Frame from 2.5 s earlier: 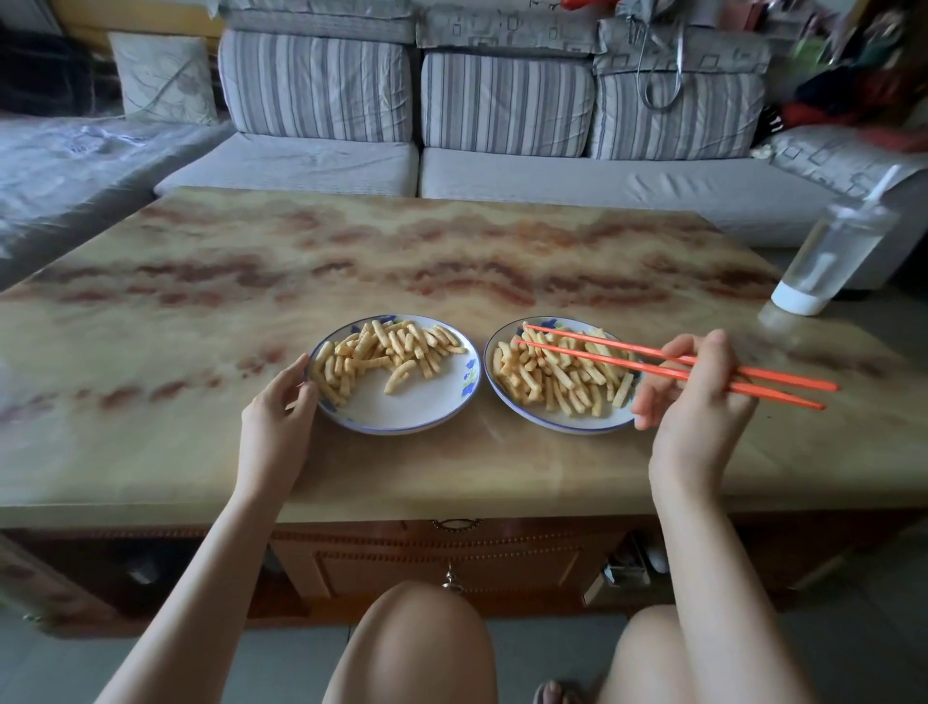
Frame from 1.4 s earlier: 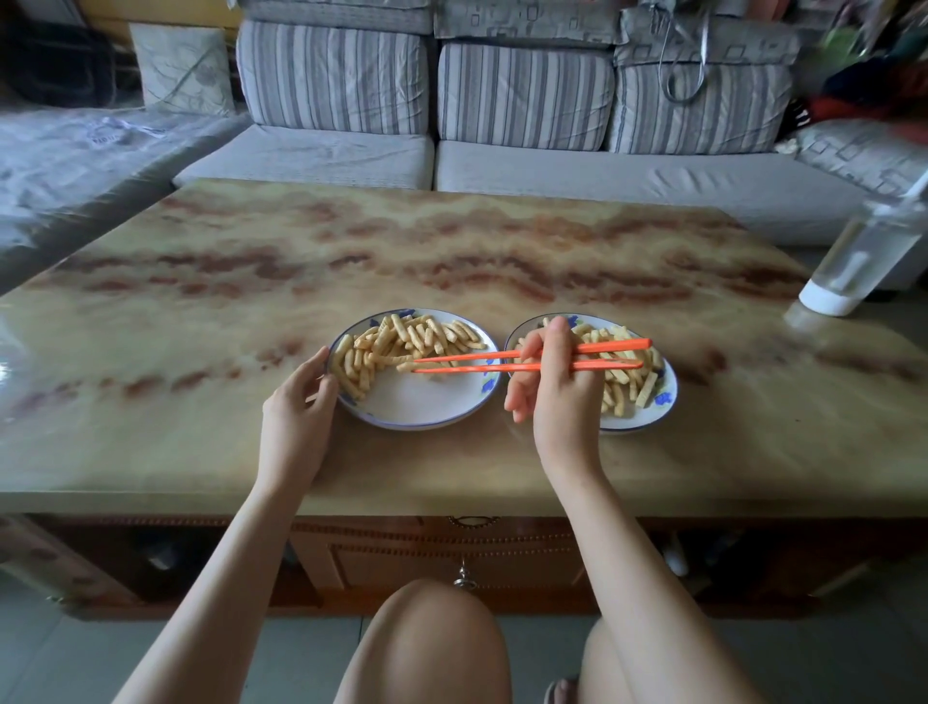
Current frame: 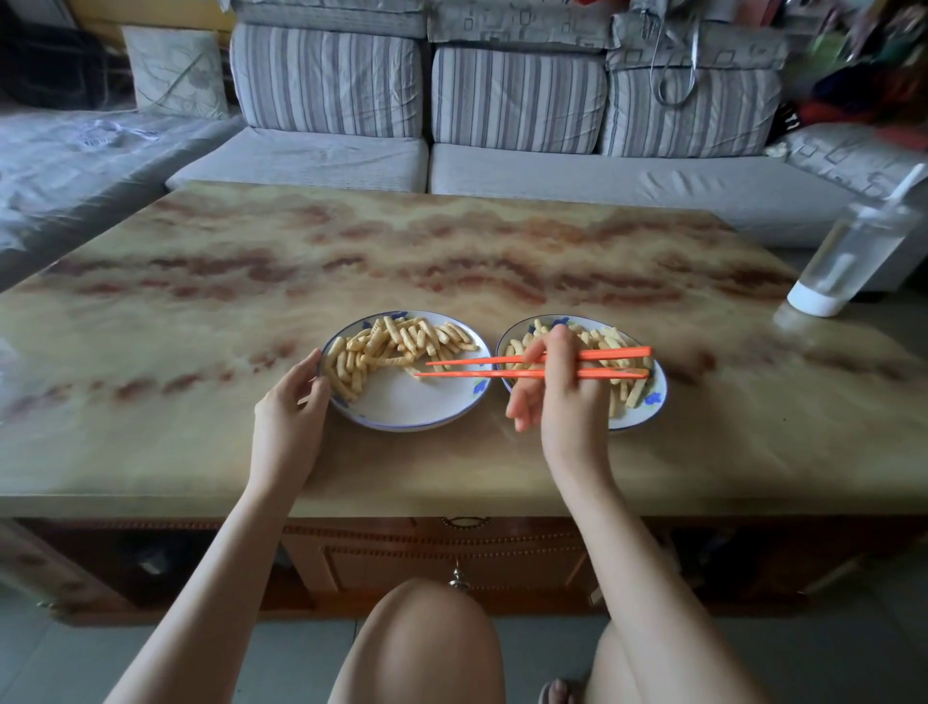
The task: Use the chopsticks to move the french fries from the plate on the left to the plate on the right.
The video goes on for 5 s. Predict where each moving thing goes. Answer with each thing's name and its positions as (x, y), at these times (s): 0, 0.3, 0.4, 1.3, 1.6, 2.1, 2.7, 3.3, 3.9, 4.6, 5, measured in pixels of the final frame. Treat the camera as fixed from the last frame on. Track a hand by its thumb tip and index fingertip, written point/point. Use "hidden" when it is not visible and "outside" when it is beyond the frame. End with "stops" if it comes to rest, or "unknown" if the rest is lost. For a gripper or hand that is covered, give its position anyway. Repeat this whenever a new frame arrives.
pair of orange chopsticks: (534, 366) (522, 369) (536, 369) (707, 377) (696, 370) (525, 373) (600, 368) (702, 379) (557, 368) (643, 367) (691, 373)
french fry: (410, 372) (415, 374) (413, 369) (564, 353) hidden hidden hidden hidden hidden hidden hidden
french fry: hidden hidden hidden (437, 364) (437, 364) (435, 360) (464, 349) (565, 351) hidden hidden hidden
french fry: hidden hidden hidden hidden hidden hidden (444, 362) (444, 362) (444, 360) (496, 326) (566, 332)
right hand: (561, 328)/(526, 363) (543, 331)/(512, 368) (559, 331)/(526, 369) (737, 347)/(689, 372) (726, 342)/(684, 364) (539, 332)/(510, 372) (629, 336)/(590, 371) (735, 347)/(686, 369) (579, 331)/(546, 366) (673, 335)/(635, 365) (723, 343)/(678, 361)

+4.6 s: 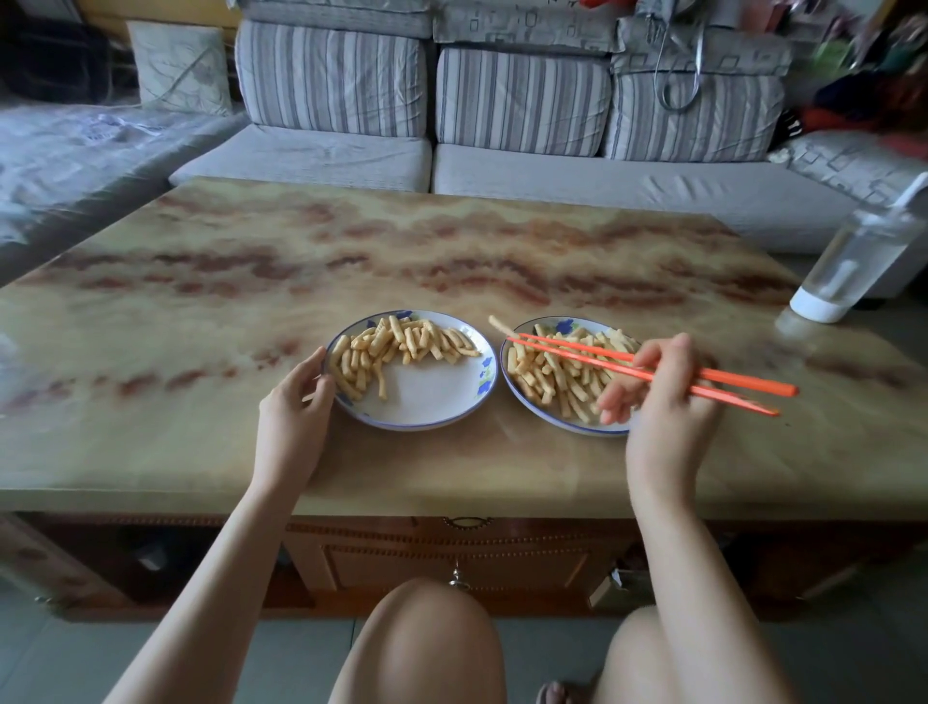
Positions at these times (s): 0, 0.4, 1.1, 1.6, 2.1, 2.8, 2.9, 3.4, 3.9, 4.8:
pair of orange chopsticks: (650, 370) (697, 377) (563, 365) (577, 369) (697, 376) (606, 371) (577, 372) (564, 372) (711, 382) (567, 370)
french fry: (502, 327) (572, 334) hidden hidden hidden hidden hidden hidden hidden hidden
french fry: (468, 351) (468, 351) (468, 351) (461, 352) (573, 325) hidden hidden hidden hidden hidden
french fry: hidden hidden hidden hidden (462, 356) (462, 356) (462, 356) (464, 357) (592, 329) hidden
right hand: (680, 339)/(641, 368) (730, 347)/(684, 364) (583, 326)/(549, 362) (603, 331)/(565, 372) (732, 344)/(686, 370) (629, 336)/(590, 369) (595, 335)/(562, 371) (583, 334)/(550, 371) (747, 350)/(700, 373) (587, 334)/(553, 370)

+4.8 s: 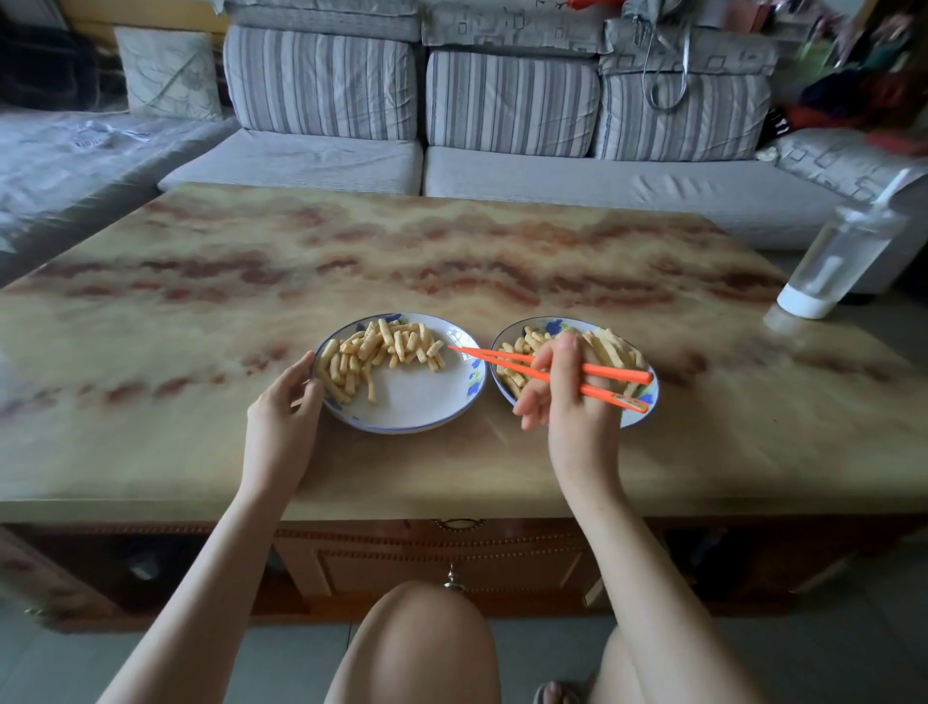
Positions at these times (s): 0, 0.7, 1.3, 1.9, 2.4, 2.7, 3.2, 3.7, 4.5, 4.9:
pair of orange chopsticks: (552, 370) (560, 365) (644, 369) (535, 373) (536, 375) (601, 377) (669, 381) (536, 369) (563, 369) (635, 376)
french fry: (435, 348) (452, 332) (549, 339) hidden hidden hidden hidden hidden hidden hidden
french fry: hidden (439, 358) (439, 358) (439, 358) (442, 360) (472, 339) (560, 335) hidden hidden hidden
french fry: hidden hidden hidden hidden hidden hidden (430, 362) (430, 362) (435, 346) (500, 328)
right hand: (571, 334)/(538, 370) (587, 333)/(549, 366) (670, 338)/(629, 365) (551, 335)/(521, 371) (552, 337)/(521, 374) (625, 344)/(586, 382) (697, 350)/(654, 376) (555, 332)/(526, 368) (587, 335)/(550, 371) (665, 344)/(624, 375)

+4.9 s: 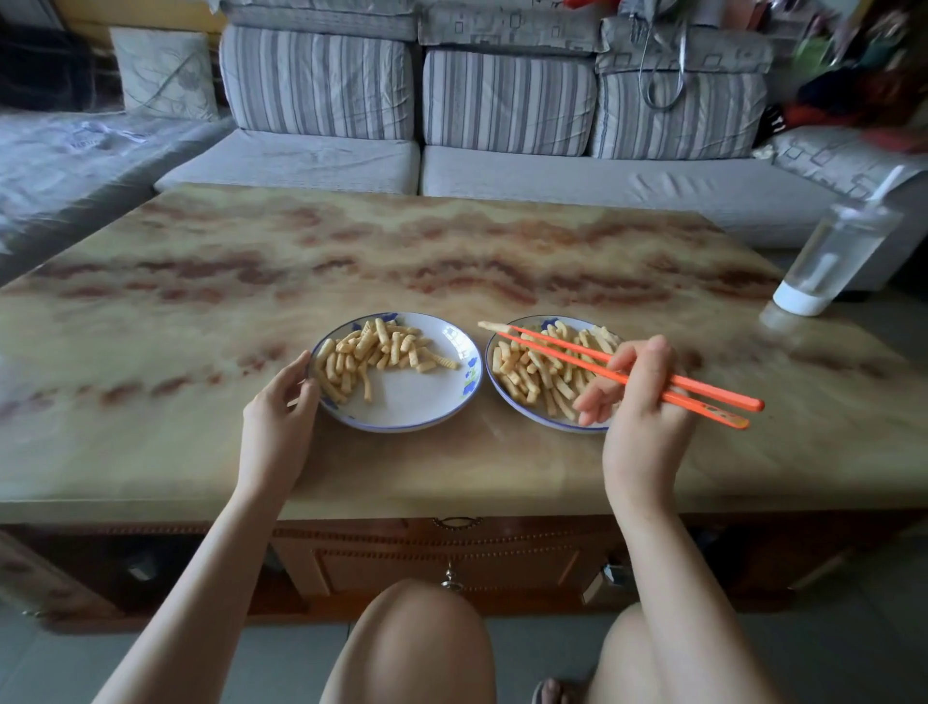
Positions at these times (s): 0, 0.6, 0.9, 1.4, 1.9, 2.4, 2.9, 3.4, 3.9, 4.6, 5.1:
pair of orange chopsticks: (629, 373) (685, 385) (612, 372) (543, 367) (652, 375) (700, 384) (571, 377) (529, 367) (632, 369) (659, 374) (518, 371)
french fry: (494, 327) (559, 352) hidden hidden hidden hidden hidden hidden hidden hidden hidden
french fry: (441, 360) (441, 360) (441, 360) (440, 357) (516, 324) (578, 341) hidden hidden hidden hidden hidden
french fry: (426, 366) (426, 366) (426, 366) (426, 366) (426, 366) (426, 366) (426, 366) (422, 368) (501, 330) hidden hidden
right hand: (659, 341)/(618, 372) (717, 350)/(668, 380) (638, 339)/(597, 371) (559, 332)/(530, 369) (680, 344)/(638, 373) (734, 355)/(684, 383) (589, 339)/(555, 377) (554, 332)/(524, 366) (660, 340)/(621, 370) (689, 344)/(643, 370) (536, 338)/(509, 370)

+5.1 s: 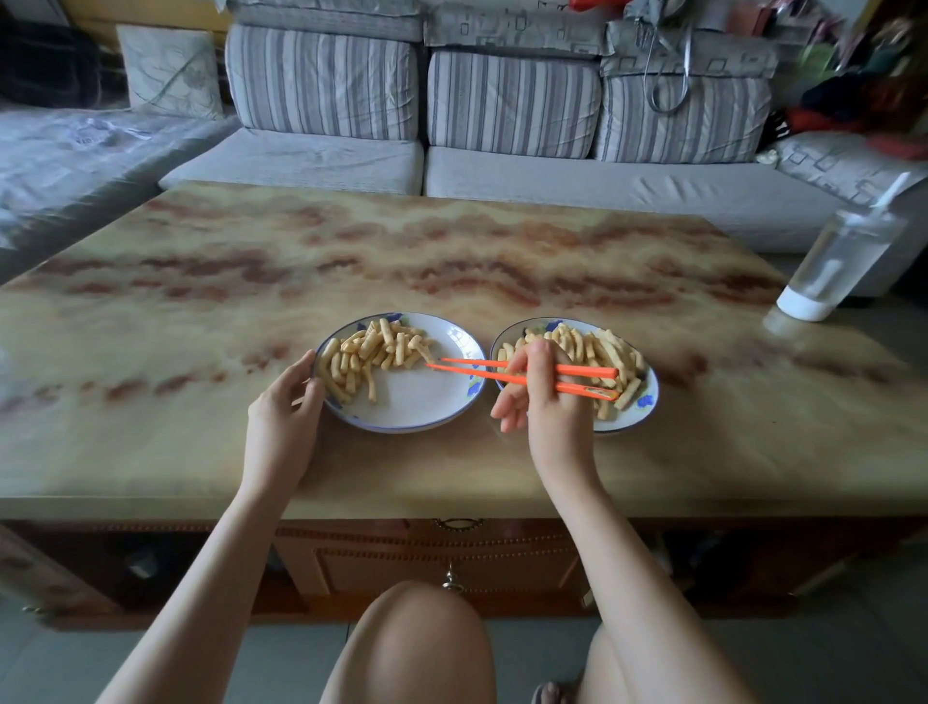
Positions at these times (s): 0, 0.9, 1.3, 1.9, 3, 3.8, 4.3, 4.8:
pair of orange chopsticks: (523, 373) (695, 383) (719, 391) (533, 380) (608, 371) (656, 378) (495, 376) (513, 374)
french fry: (426, 354) (568, 327) hidden hidden hidden hidden hidden hidden
french fry: hidden (413, 362) (413, 362) (413, 362) (476, 329) hidden hidden hidden
right hand: (542, 341)/(514, 373) (726, 354)/(678, 378) (749, 360)/(702, 384) (554, 344)/(521, 378) (640, 340)/(599, 371) (685, 346)/(639, 371) (512, 343)/(483, 375) (539, 341)/(504, 374)

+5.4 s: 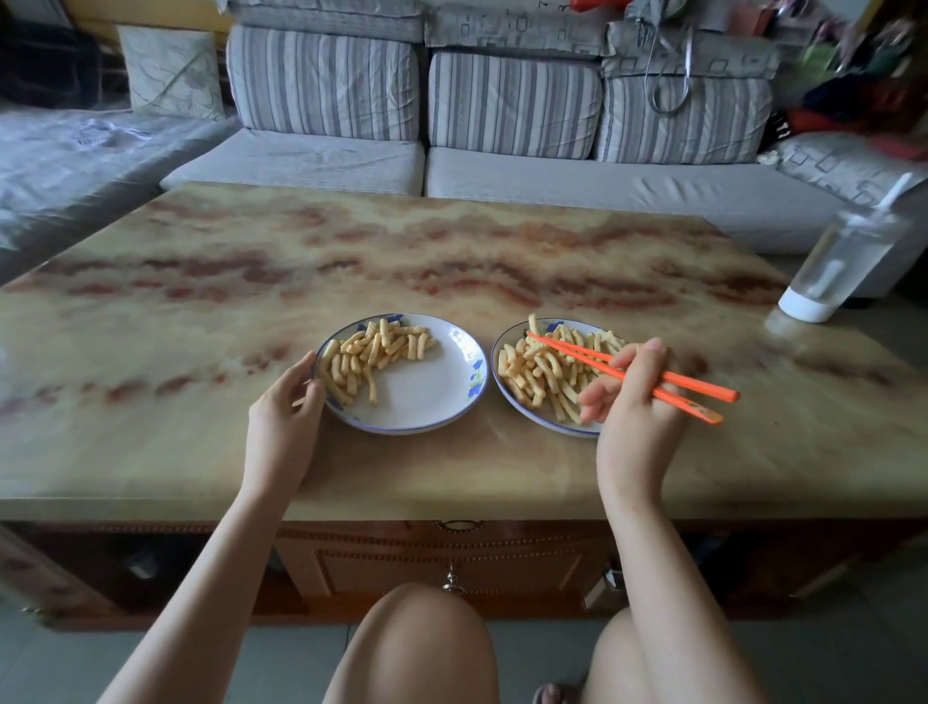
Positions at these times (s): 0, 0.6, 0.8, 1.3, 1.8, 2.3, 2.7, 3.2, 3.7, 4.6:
pair of orange chopsticks: (632, 373) (594, 370) (530, 361) (502, 348) (614, 351) (699, 373) (569, 336) (520, 342) (677, 361) (645, 353)
french fry: (429, 344) (429, 344) (429, 344) (420, 342) (496, 329) (555, 347) hidden hidden hidden hidden
french fry: hidden hidden hidden hidden (431, 347) (431, 347) (431, 347) (423, 345) (525, 341) hidden
right hand: (659, 343)/(619, 371) (620, 339)/(580, 371) (553, 327)/(519, 361) (523, 316)/(494, 347) (638, 320)/(599, 353) (728, 335)/(680, 367) (594, 299)/(557, 335) (540, 306)/(508, 343) (706, 325)/(666, 361) (685, 310)/(639, 348)

